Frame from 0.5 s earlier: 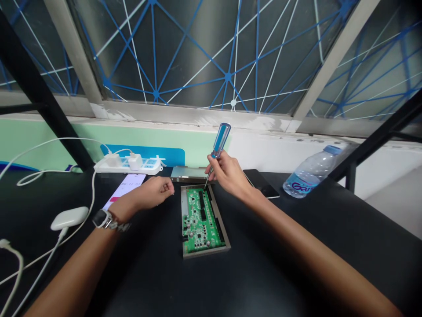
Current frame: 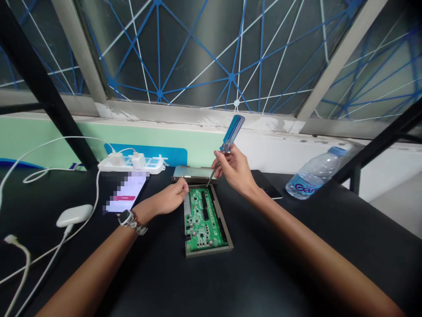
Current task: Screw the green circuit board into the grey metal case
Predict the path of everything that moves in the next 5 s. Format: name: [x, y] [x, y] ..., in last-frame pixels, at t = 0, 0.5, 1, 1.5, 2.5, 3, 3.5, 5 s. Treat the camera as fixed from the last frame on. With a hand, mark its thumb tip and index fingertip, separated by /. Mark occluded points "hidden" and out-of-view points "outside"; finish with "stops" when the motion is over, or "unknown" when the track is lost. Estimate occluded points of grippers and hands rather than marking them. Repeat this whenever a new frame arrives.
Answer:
blue-handled screwdriver: [226, 147] [226, 153] [230, 150] [224, 150] [200, 145] [199, 146] [200, 146] [198, 150]
left hand: [189, 188]/[186, 194] [188, 188]/[186, 193] [192, 192]/[190, 189] [192, 190]/[191, 193] [190, 184]/[192, 185] [188, 189]/[190, 188] [189, 190]/[189, 190] [187, 186]/[193, 188]
right hand: [216, 153]/[219, 156] [216, 151]/[219, 158] [221, 149]/[222, 157] [213, 151]/[215, 157] [193, 151]/[195, 154] [192, 151]/[193, 154] [193, 149]/[195, 153] [191, 155]/[192, 158]

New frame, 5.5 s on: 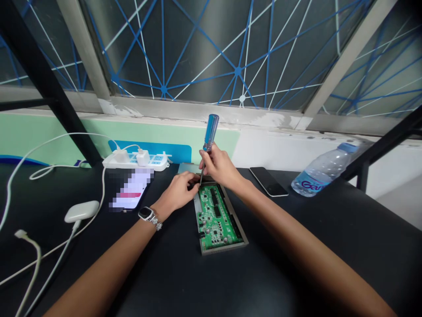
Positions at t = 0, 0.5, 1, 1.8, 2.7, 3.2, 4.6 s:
left hand: [198, 184]/[202, 181] [205, 177]/[203, 177] [205, 176]/[208, 176] [208, 175]/[207, 175] [208, 175]/[205, 176] [208, 177]/[210, 178] [206, 177]/[202, 177]
right hand: [201, 152]/[202, 155] [199, 154]/[200, 154] [201, 162]/[197, 158] [196, 161]/[204, 163] [196, 161]/[205, 166] [201, 164]/[197, 163] [198, 161]/[207, 164]

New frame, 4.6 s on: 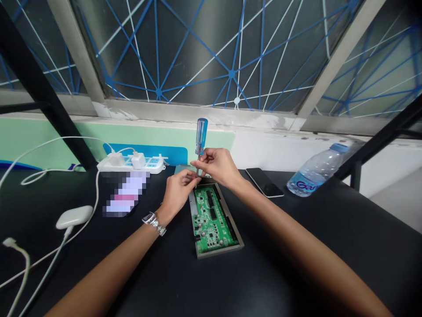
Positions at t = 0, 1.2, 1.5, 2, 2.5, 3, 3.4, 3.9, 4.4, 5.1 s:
blue-handled screwdriver: [200, 151] [198, 150] [200, 150] [200, 150] [199, 150] [198, 149] [198, 150] [241, 144] [258, 180] [245, 189]
grey metal case with green circuit board: [214, 220] [214, 220] [214, 220] [214, 220] [215, 221] [214, 220] [215, 221] [213, 232] [217, 249] [204, 230]
left hand: [201, 179]/[198, 179] [198, 179]/[202, 178] [199, 179]/[203, 178] [198, 179]/[202, 178] [192, 184]/[195, 187] [193, 185]/[196, 187] [192, 185]/[196, 188] [202, 191]/[191, 190] [230, 228]/[216, 212] [174, 195]/[167, 199]
right hand: [192, 163]/[202, 166] [198, 155]/[202, 155] [198, 154]/[208, 156] [198, 156]/[203, 155] [197, 157]/[205, 155] [196, 156]/[205, 154] [195, 156]/[203, 153] [239, 145]/[243, 148] [262, 172]/[262, 179] [251, 182]/[251, 189]

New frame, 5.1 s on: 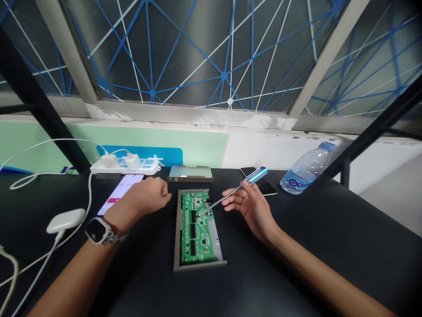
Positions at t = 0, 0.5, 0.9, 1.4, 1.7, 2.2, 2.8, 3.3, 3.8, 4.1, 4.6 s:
blue-handled screwdriver: [238, 188] [239, 188] [249, 185] [248, 185] [248, 186] [250, 185] [251, 184] [251, 182] [208, 146] [183, 148] [185, 152]
left hand: [169, 196]/[162, 200] [161, 194]/[162, 196] [196, 195]/[195, 198] [197, 191]/[195, 195] [197, 191]/[196, 195] [197, 189]/[195, 194] [199, 191]/[198, 195] [198, 196]/[199, 197] [188, 191]/[188, 192] stops
right hand: [244, 181]/[244, 188] [244, 181]/[245, 188] [252, 179]/[253, 185] [253, 179]/[253, 186] [254, 179]/[254, 185] [255, 178]/[256, 185] [256, 179]/[256, 185] [255, 177]/[256, 183] [201, 145]/[206, 145] [180, 153]/[181, 149] [181, 156]/[182, 152]

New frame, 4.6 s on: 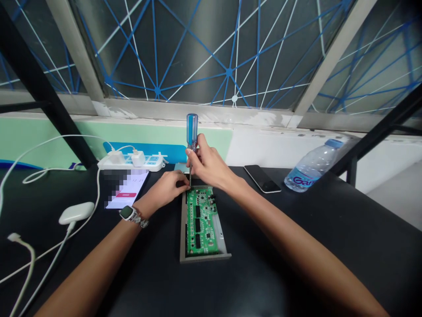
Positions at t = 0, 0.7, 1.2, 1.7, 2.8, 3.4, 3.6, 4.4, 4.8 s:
left hand: [190, 186]/[189, 189] [195, 179]/[192, 175] [195, 176]/[191, 178] [195, 177]/[196, 179] [196, 177]/[196, 176] [198, 179]/[197, 172] [197, 177]/[191, 176] [195, 176]/[199, 179] [197, 179]/[190, 177]
right hand: [187, 151]/[188, 148] [188, 153]/[190, 152] [186, 154]/[193, 152] [189, 164]/[185, 163] [185, 165]/[189, 162] [188, 164]/[188, 166] [186, 164]/[191, 166] [189, 163]/[187, 165] [188, 163]/[194, 164]

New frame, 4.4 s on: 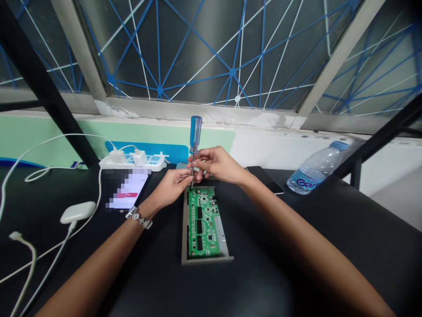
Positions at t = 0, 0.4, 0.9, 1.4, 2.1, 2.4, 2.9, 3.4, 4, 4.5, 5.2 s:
blue-handled screwdriver: [194, 149] [194, 149] [194, 149] [196, 149] [192, 149] [195, 150] [196, 149] [200, 150] [196, 149] [199, 149] [204, 150]
grey metal case with green circuit board: [204, 225] [204, 225] [204, 225] [204, 225] [204, 225] [204, 225] [200, 230] [205, 227] [210, 225] [210, 225] [215, 223]
left hand: [197, 177]/[201, 180] [199, 180]/[192, 177] [198, 180]/[197, 180] [198, 180]/[198, 176] [197, 178]/[200, 178] [198, 178]/[202, 179] [189, 191]/[192, 185] [193, 196]/[191, 188] stops
right hand: [192, 164]/[189, 165] [191, 164]/[196, 165] [190, 164]/[188, 160] [192, 164]/[197, 166] [189, 162]/[196, 164] [194, 155]/[196, 154] [195, 156]/[199, 155] [196, 153]/[208, 154] [195, 154]/[200, 153] [195, 154]/[205, 150] [198, 152]/[209, 157]

